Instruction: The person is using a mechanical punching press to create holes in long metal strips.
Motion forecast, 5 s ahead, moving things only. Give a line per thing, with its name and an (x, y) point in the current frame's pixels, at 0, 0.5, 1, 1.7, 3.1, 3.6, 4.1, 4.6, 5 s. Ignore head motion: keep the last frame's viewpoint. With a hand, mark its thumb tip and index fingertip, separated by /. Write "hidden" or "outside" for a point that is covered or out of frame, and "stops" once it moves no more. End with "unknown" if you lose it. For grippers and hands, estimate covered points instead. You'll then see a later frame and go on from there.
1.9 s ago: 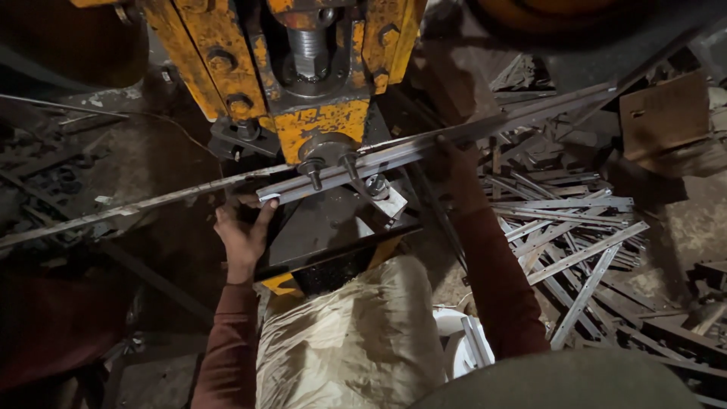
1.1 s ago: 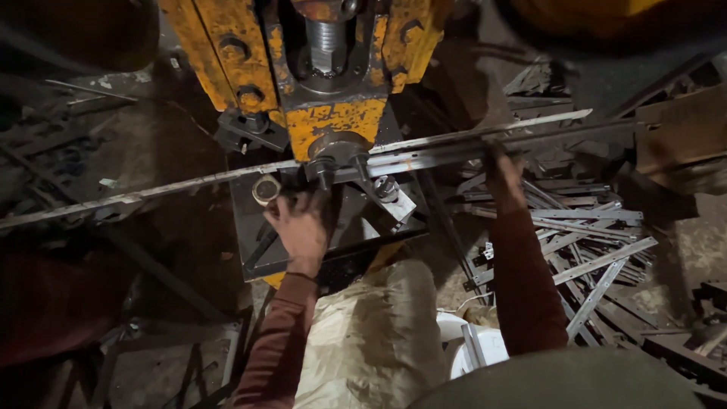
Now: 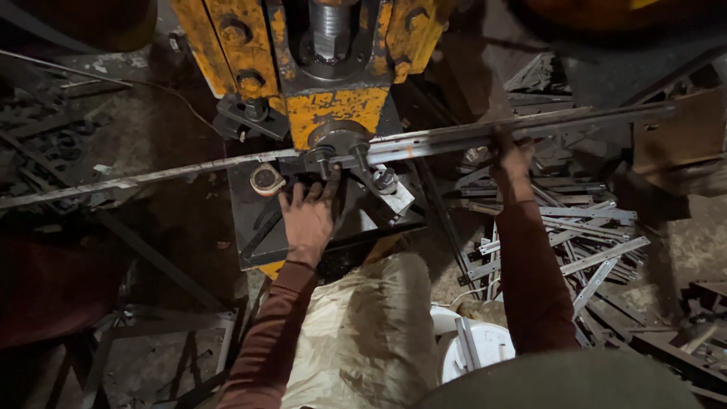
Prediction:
long grey metal strip: (494, 133) (496, 134) (493, 131) (499, 130) (704, 204) (144, 333) (131, 233) (139, 203) (138, 203)
left hand: (328, 198)/(333, 165) (337, 203)/(336, 168) (335, 199)/(333, 179) (338, 200)/(332, 182) (468, 309)/(468, 271) (307, 281)/(300, 267) (168, 215)/(160, 204) (167, 192)/(153, 189) (166, 191)/(153, 184)
right hand: (497, 127)/(505, 131) (502, 128)/(515, 139) (500, 126)/(519, 133) (502, 123)/(506, 133) outside (204, 361)/(195, 306) (294, 234)/(307, 193) (289, 223)/(308, 177) (291, 220)/(308, 175)

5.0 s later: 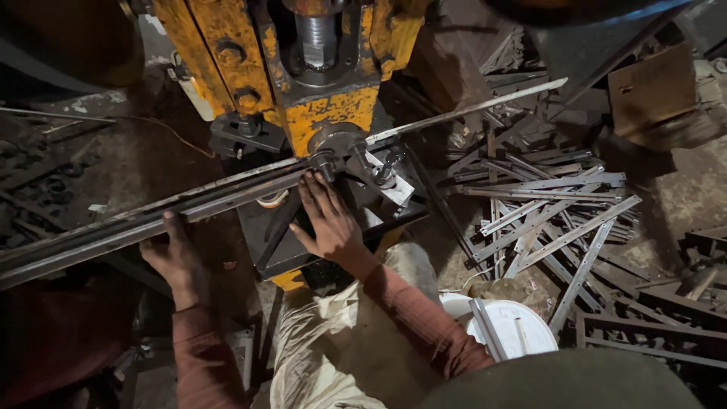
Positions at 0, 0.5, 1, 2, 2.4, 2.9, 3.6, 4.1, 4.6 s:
long grey metal strip: (142, 228) (142, 226) (136, 221) (136, 224) (136, 219) (177, 209) (178, 216) stops
left hand: (167, 213)/(152, 209) (169, 210)/(157, 206) (165, 209)/(165, 209) (168, 205)/(168, 207) (175, 205)/(179, 212) (222, 193)/(225, 191) stops
right hand: (292, 224)/(302, 179) (294, 221)/(301, 178) (293, 221)/(301, 180) (295, 224)/(303, 179) (293, 224)/(307, 176) (321, 207)/(349, 165) stops

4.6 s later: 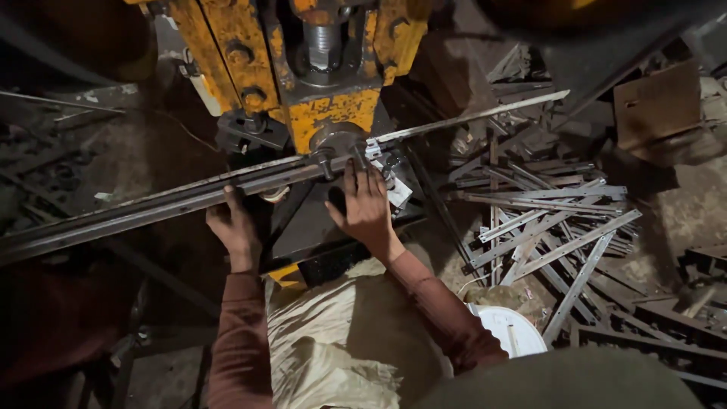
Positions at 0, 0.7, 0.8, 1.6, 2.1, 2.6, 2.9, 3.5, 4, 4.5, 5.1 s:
long grey metal strip: (185, 203) (183, 202) (183, 203) (205, 194) (238, 193) (249, 193) (247, 192) (236, 194) (229, 196) stops
left hand: (228, 187)/(231, 185) (229, 185)/(232, 184) (229, 186)/(234, 185) (200, 195)/(199, 182) (239, 188)/(247, 190) (228, 195)/(239, 202) (223, 195)/(232, 203) (221, 195)/(226, 194) (221, 196)/(232, 205) (225, 194)/(236, 200) (227, 188)/(240, 203)
right hand: (326, 201)/(350, 164) (327, 199)/(352, 162) (327, 200)/(352, 162) (367, 191)/(382, 153) (386, 187)/(414, 147) (389, 187)/(423, 142) (387, 186)/(418, 149) (385, 185)/(413, 145) (384, 185)/(411, 145) (385, 183)/(410, 144) (387, 180)/(412, 142)

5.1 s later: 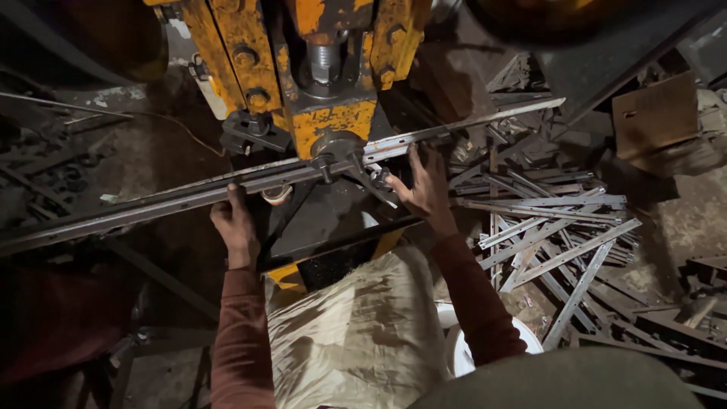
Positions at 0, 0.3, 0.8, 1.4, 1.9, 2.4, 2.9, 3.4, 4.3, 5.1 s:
long grey metal strip: (233, 192) (233, 190) (250, 180) (313, 177) (308, 177) (316, 177) (315, 172) (314, 175) (314, 174) (344, 166)
left hand: (231, 185)/(244, 200) (233, 184)/(244, 204) (249, 180)/(253, 179) (237, 190)/(241, 187) (227, 192)/(227, 184) (225, 196)/(222, 190) (229, 192)/(235, 193) (227, 196)/(235, 197) (228, 194)/(240, 198) (206, 207)/(221, 201)
right hand: (388, 178)/(413, 142) (388, 178)/(413, 141) (391, 180)/(411, 142) (484, 137)/(492, 137) (464, 128)/(463, 128) (465, 127)/(461, 129) (400, 152)/(414, 142) (398, 155)/(409, 148) (396, 152)/(401, 150) (415, 140)/(420, 134)

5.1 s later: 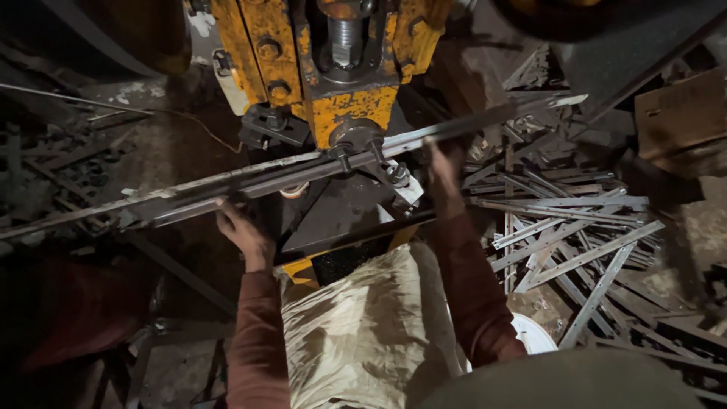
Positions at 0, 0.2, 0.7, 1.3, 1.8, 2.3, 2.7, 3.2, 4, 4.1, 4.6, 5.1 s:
long grey metal strip: (358, 159) (406, 144) (420, 142) (414, 142) (413, 139) (415, 138) (412, 138) (413, 139) (415, 139) (415, 138) (417, 138) (477, 136)
left hand: (224, 196)/(238, 192) (241, 186)/(226, 185) (238, 181)/(233, 176) (243, 180)/(252, 184) (247, 180)/(253, 179) (247, 181)/(256, 186) (244, 182)/(254, 181) (247, 187)/(256, 187) (248, 182)/(249, 177) (249, 181)/(256, 191) (256, 181)/(266, 190) (306, 192)/(289, 191)
right hand: (429, 135)/(434, 129) (480, 129)/(488, 124) (477, 132)/(497, 117) (441, 136)/(441, 137) (418, 137)/(422, 138) (417, 136)/(420, 139) (415, 135)/(419, 137) (416, 141)/(423, 140) (418, 138)/(423, 137) (418, 138)/(423, 136) (429, 150)/(425, 137) (466, 140)/(475, 126)

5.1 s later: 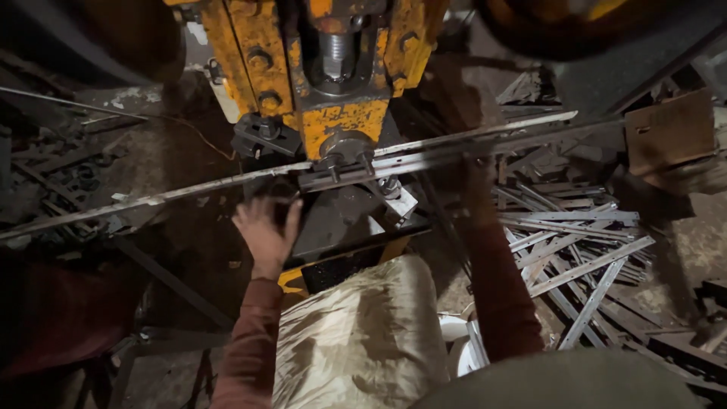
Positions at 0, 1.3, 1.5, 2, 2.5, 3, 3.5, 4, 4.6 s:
long grey metal strip: (471, 151) (486, 142) (486, 138) (485, 139) (484, 139) (489, 134) (491, 135) (495, 138) (599, 164)
left hand: (299, 205)/(282, 204) (353, 215)/(352, 176) (354, 216)/(351, 176) (354, 217)/(351, 176) (353, 216)/(351, 175) (348, 219)/(351, 177) (351, 215)/(350, 177) (350, 217)/(353, 177) (342, 222)/(338, 208)
right hand: (460, 155)/(469, 141) (487, 143)/(489, 135) (487, 143)/(493, 133) (487, 141)/(494, 135) (485, 142)/(495, 132) (491, 140)/(497, 128) (488, 138)/(495, 135) (490, 136)/(499, 131) (608, 170)/(649, 165)

